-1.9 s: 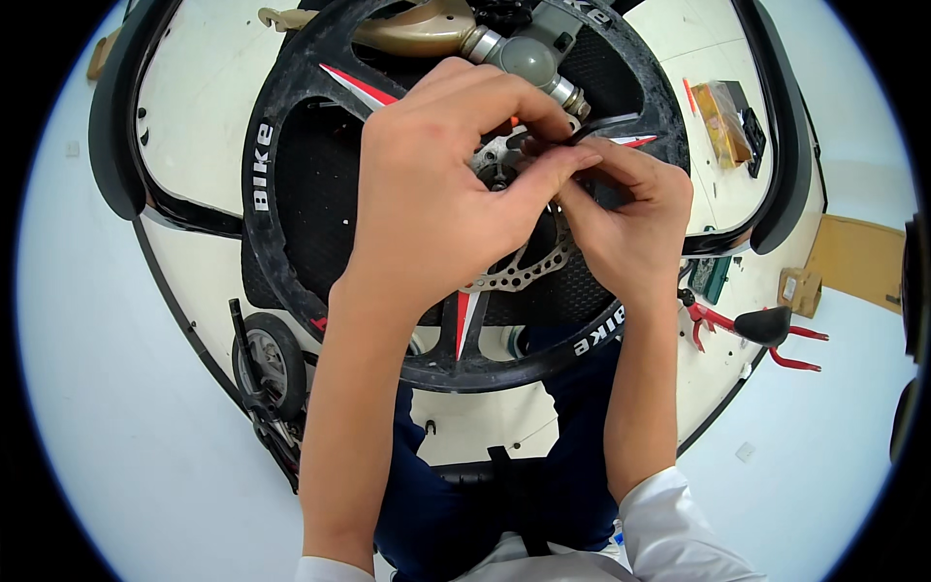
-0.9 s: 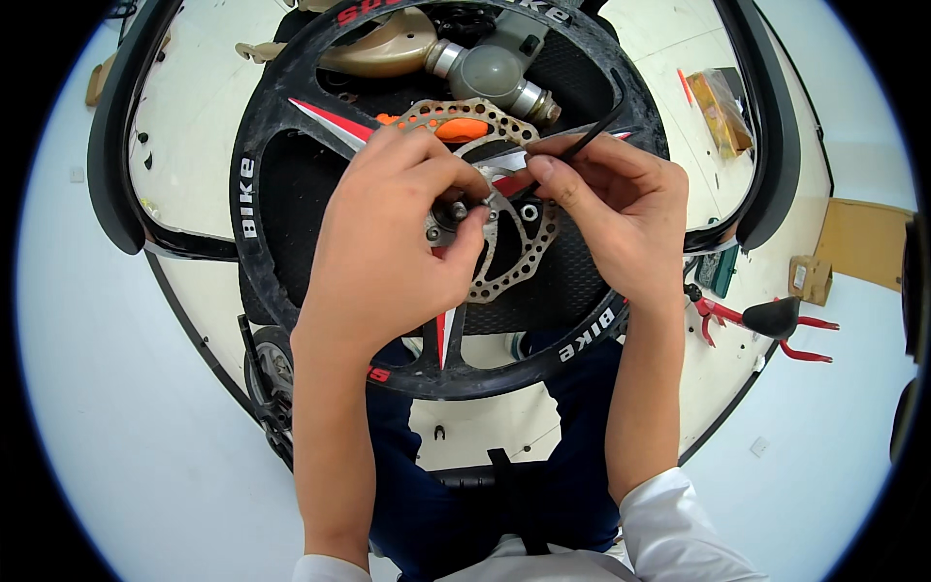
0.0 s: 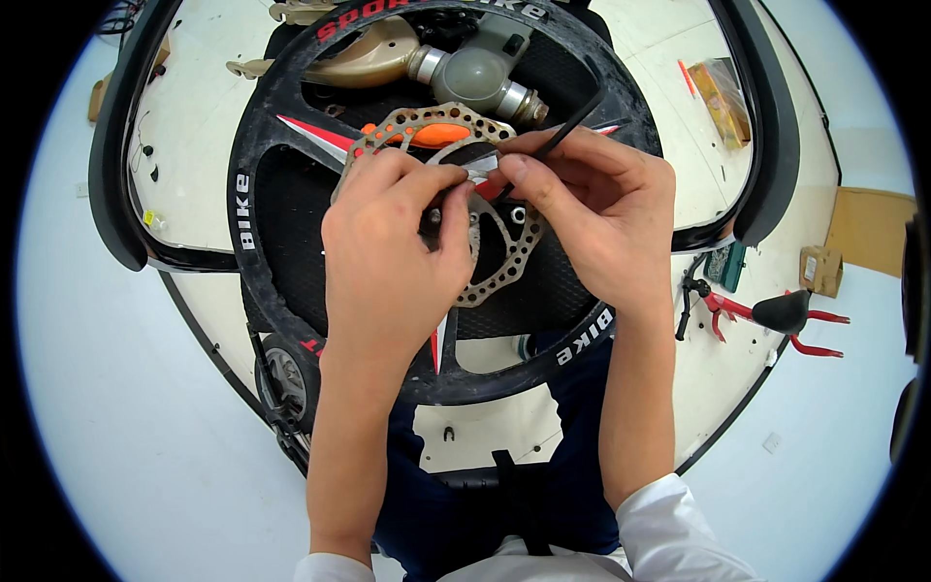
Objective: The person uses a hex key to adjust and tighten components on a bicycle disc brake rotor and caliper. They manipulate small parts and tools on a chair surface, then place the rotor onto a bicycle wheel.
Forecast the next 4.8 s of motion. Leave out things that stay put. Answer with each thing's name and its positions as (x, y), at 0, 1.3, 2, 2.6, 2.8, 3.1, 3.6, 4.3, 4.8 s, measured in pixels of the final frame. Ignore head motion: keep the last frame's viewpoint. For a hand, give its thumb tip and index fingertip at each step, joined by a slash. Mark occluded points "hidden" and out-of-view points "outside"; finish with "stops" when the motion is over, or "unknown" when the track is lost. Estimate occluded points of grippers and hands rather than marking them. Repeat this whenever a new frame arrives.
black L-shaped hex key: (544, 150) (531, 149) (529, 158) (538, 149) (537, 149) (538, 151) (546, 156) (520, 163) (519, 177)
left hand: (457, 196)/(456, 179) (464, 206)/(463, 178) (470, 200)/(458, 176) (470, 198)/(471, 175) (468, 202)/(463, 175) (473, 200)/(467, 175) stops
right hand: (512, 168)/(507, 142) (492, 170)/(490, 147) (495, 174)/(493, 154) (498, 171)/(496, 154) (502, 172)/(500, 151) (498, 176)/(502, 151) (497, 179)/(497, 162) (514, 176)/(499, 133) (503, 177)/(493, 145)

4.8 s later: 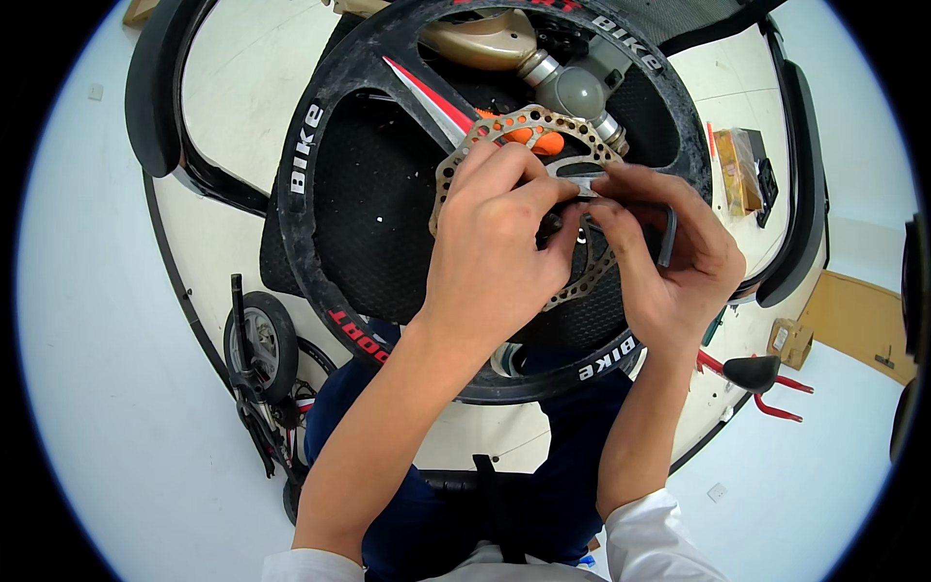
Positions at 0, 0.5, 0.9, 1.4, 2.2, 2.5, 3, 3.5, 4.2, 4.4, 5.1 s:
black L-shaped hex key: (628, 205) (639, 213) (623, 203) (646, 214) (650, 214) (643, 207) (654, 201) (651, 203) (670, 204) (667, 202) (645, 176)
left hand: (563, 214)/(566, 192) (565, 213)/(566, 192) (564, 212)/(566, 193) (568, 215)/(572, 196) (567, 215)/(575, 198) (573, 213)/(574, 198) (578, 214)/(582, 197) (575, 213)/(580, 197) (514, 212)/(542, 196) (506, 206)/(532, 194) (520, 181)/(521, 171)
right hand: (612, 200)/(616, 170) (611, 193)/(618, 165) (608, 201)/(619, 170) (603, 203)/(615, 182) (622, 206)/(616, 181) (615, 202)/(622, 170) (712, 209)/(690, 131) (688, 211)/(688, 185) (738, 197)/(723, 184) (739, 195)/(722, 182) (746, 195)/(714, 166)

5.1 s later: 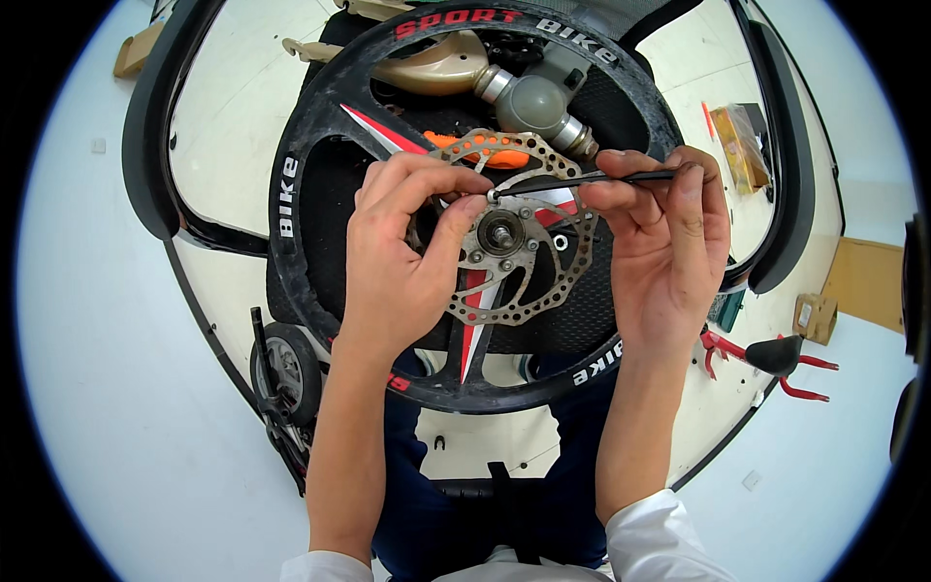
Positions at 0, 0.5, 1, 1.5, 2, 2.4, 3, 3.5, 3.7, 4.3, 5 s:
black L-shaped hex key: (588, 180) (585, 197) (584, 200) (578, 204) (574, 206) (570, 205) (559, 218) (563, 199) (563, 189) (568, 197) (561, 197)
left hand: (473, 205)/(474, 194) (476, 210)/(481, 195) (486, 216)/(490, 196) (485, 219)/(489, 192) (478, 216)/(485, 195) (484, 217)/(492, 195) (481, 219)/(490, 192) (485, 216)/(493, 193) (498, 215)/(490, 198) (497, 213)/(496, 194) (494, 217)/(505, 193)
right hand: (702, 179)/(662, 155) (662, 192)/(641, 178) (650, 193)/(629, 182) (648, 205)/(629, 186) (641, 208)/(624, 187) (638, 202)/(624, 185) (553, 214)/(579, 211) (550, 201)/(555, 179) (533, 195)/(544, 164) (546, 198)/(545, 174) (533, 203)/(544, 157)

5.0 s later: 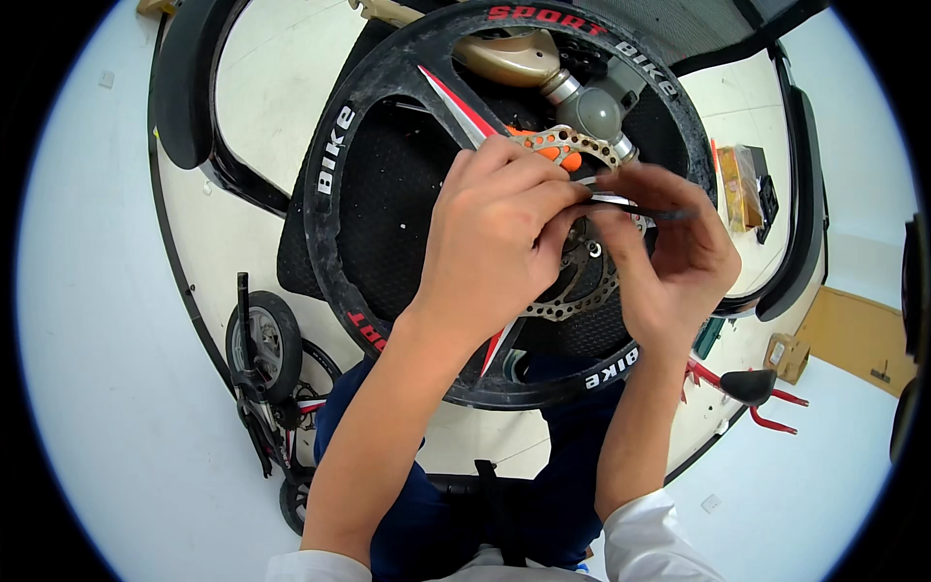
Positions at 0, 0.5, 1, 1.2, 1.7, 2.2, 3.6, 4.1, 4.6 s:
black L-shaped hex key: (634, 208) (631, 203) (621, 196) (633, 195) (625, 222) (627, 212) (663, 254) (663, 256) (654, 261)
left hand: (557, 213)/(575, 193) (569, 212)/(579, 188) (559, 213)/(580, 192) (574, 207)/(588, 180) (562, 211)/(587, 197) (561, 208)/(586, 193) (594, 265)/(609, 246) (583, 260)/(598, 248) (576, 257)/(602, 241)
right hand: (606, 208)/(626, 169) (616, 206)/(639, 172) (650, 208)/(660, 186) (654, 200)/(670, 231) (655, 230)/(672, 164) (634, 218)/(665, 185) (646, 262)/(652, 235) (627, 259)/(638, 232) (630, 270)/(642, 237)

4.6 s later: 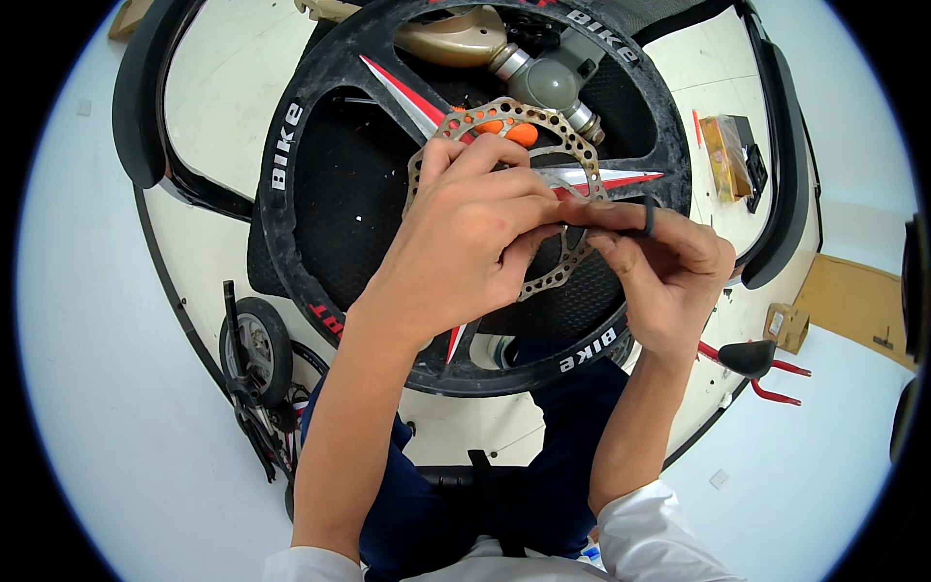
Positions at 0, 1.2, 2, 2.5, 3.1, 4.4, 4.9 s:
black L-shaped hex key: (611, 230) (615, 216) (589, 238) (594, 237) (579, 228) (595, 271) (583, 282)
left hand: (533, 234)/(556, 215) (538, 231)/(548, 213) (545, 237)/(549, 220) (541, 238)/(557, 211) (511, 247)/(540, 225) (510, 260)/(522, 244) (514, 262)/(534, 245)
right hand: (586, 242)/(596, 206) (585, 214)/(630, 192) (581, 240)/(646, 213) (596, 237)/(641, 213) (613, 218)/(639, 202) (553, 249)/(575, 221) (570, 310)/(580, 269)

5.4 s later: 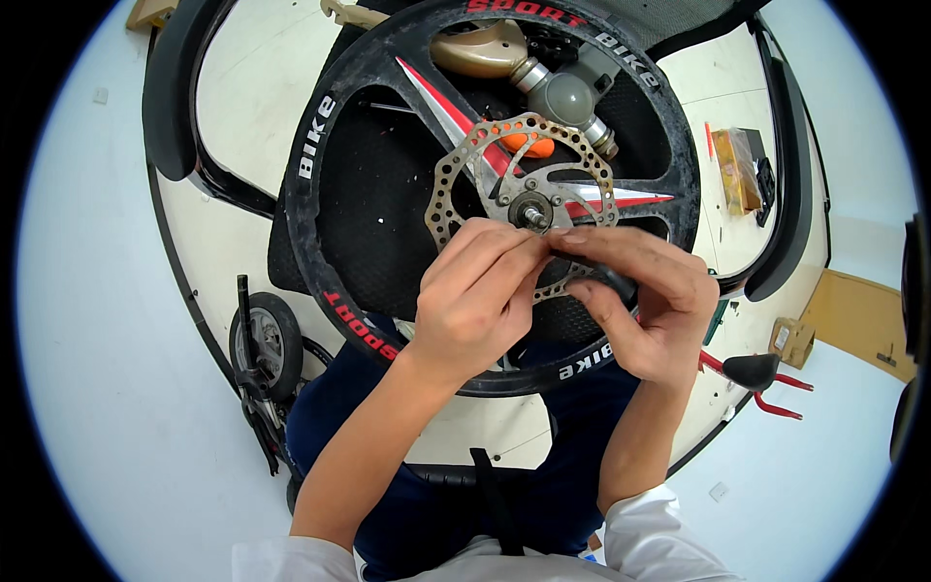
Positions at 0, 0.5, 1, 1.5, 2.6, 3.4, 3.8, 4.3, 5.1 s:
black L-shaped hex key: (594, 268) (591, 277) (591, 280) (585, 305) (542, 177) (550, 237) (554, 238) (545, 242) (539, 253)
left hand: (531, 262)/(544, 244) (524, 268)/(541, 244) (521, 266)/(536, 249) (520, 273)/(533, 254) (494, 227)/(507, 210) (494, 248)/(517, 226) (501, 254)/(516, 230) (497, 248)/(518, 225) (505, 246)/(520, 222)
right hand: (577, 280)/(578, 245) (572, 275)/(580, 245) (565, 275)/(562, 246) (651, 303)/(559, 302) (537, 195)/(527, 159) (538, 257)/(540, 217) (533, 246)/(534, 204) (525, 254)/(538, 226) (530, 275)/(542, 208)

